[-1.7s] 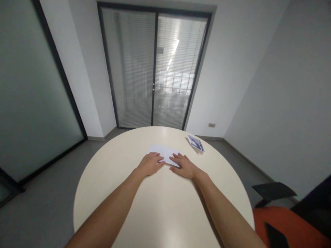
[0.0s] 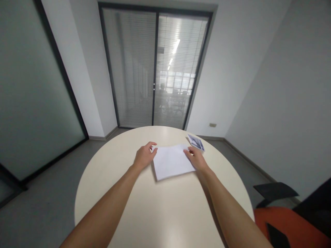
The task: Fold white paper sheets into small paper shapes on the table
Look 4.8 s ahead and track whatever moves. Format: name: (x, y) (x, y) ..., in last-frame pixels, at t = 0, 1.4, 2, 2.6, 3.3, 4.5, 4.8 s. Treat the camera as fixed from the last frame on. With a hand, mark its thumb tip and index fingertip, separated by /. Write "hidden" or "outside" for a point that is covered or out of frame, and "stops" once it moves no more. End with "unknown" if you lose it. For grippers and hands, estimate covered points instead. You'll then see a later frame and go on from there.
folded white paper sheet: (172, 161) (173, 169) (171, 167) (169, 164) (168, 162) (166, 159) (165, 159)
left hand: (156, 149)/(156, 145) (173, 171)/(174, 164) (166, 168)/(168, 159) (165, 166)/(164, 157) (167, 166)/(166, 157) (166, 165)/(164, 156) (164, 164)/(164, 156)
right hand: (185, 150)/(184, 152) (176, 158)/(173, 156) (175, 160)/(172, 157) (174, 161)/(171, 158) (170, 163)/(168, 157) (169, 163)/(168, 155) (166, 164)/(167, 155)

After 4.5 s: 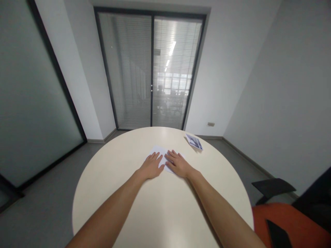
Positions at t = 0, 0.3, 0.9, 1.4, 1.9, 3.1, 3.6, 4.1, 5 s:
left hand: (164, 165)/(162, 156) (162, 164)/(161, 156) (161, 163)/(163, 156) (162, 166)/(163, 159) (159, 163)/(161, 157) (163, 164)/(164, 164) (162, 164)/(165, 158) (162, 164)/(167, 162) (161, 165)/(166, 162)
right hand: (167, 162)/(165, 154) (164, 164)/(165, 155) (172, 164)/(172, 156) (173, 165)/(169, 162) (168, 176)/(167, 163) (171, 159)/(173, 165) (171, 158)/(171, 159) (172, 159)/(171, 157) (172, 162)/(169, 160)

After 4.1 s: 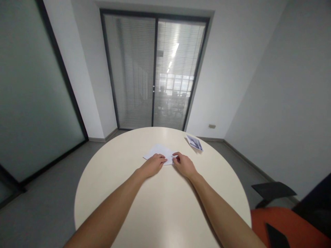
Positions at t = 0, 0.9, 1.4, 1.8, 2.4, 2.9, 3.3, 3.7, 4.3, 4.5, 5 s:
folded white paper sheet: (161, 153) (162, 153) (163, 155) (165, 157) stops
left hand: (164, 162)/(168, 161) (163, 163)/(167, 161) (165, 164)/(167, 162) (169, 169)/(169, 163) (169, 171)/(171, 166) (167, 172)/(170, 164) (168, 171)/(171, 163) stops
right hand: (174, 158)/(173, 156) (174, 161)/(171, 159) (169, 165)/(169, 157) (173, 161)/(172, 155) (171, 163)/(173, 155) unknown

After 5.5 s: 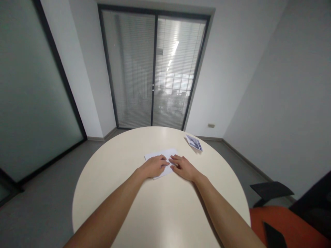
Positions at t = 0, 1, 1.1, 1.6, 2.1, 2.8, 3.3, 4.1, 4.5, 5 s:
left hand: (165, 166)/(170, 165) (161, 164)/(166, 162) (161, 164)/(165, 163) (166, 171)/(166, 162) (163, 160)/(160, 166) (158, 161)/(159, 161) (162, 162)/(163, 163) (167, 169)/(167, 161) (166, 171)/(168, 163) (167, 175)/(170, 164)
right hand: (172, 167)/(168, 160) (168, 179)/(166, 168) (169, 178)/(166, 169) (170, 173)/(169, 167) (172, 167)/(171, 170) (169, 173)/(166, 168) (168, 173)/(165, 164) (170, 169)/(168, 160) (173, 167)/(169, 162) (177, 163)/(174, 159)

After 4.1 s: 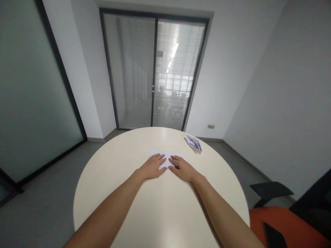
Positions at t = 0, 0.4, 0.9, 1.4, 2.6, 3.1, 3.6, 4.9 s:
right hand: (170, 167)/(168, 160) (172, 166)/(169, 161) (177, 162)/(174, 159) (176, 163)/(173, 160) (179, 162)/(172, 158) (176, 165)/(169, 163) (175, 166)/(168, 165) (170, 167)/(164, 160)

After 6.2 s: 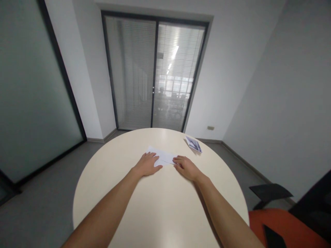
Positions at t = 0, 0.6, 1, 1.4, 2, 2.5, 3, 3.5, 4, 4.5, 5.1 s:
folded white paper sheet: (163, 158) (164, 157) (166, 155) (168, 154) (169, 156) (169, 163) (166, 165) (169, 169) (169, 166) (166, 159) (166, 157)
left hand: (162, 166)/(159, 158) (164, 165)/(162, 159) (154, 159)/(155, 159) (154, 156)/(155, 157) (154, 153)/(155, 151) (155, 162)/(158, 158) (160, 166)/(166, 164) (165, 167)/(168, 163) (161, 163)/(164, 161) (161, 164)/(162, 159) (163, 165)/(166, 162)
right hand: (175, 165)/(171, 164) (177, 163)/(173, 162) (181, 159)/(178, 159) (181, 157)/(179, 157) (183, 154)/(183, 150) (183, 159)/(183, 153) (171, 163)/(167, 159) (172, 168)/(170, 159) (175, 164)/(174, 158) (171, 168)/(169, 161) (169, 173)/(166, 166)

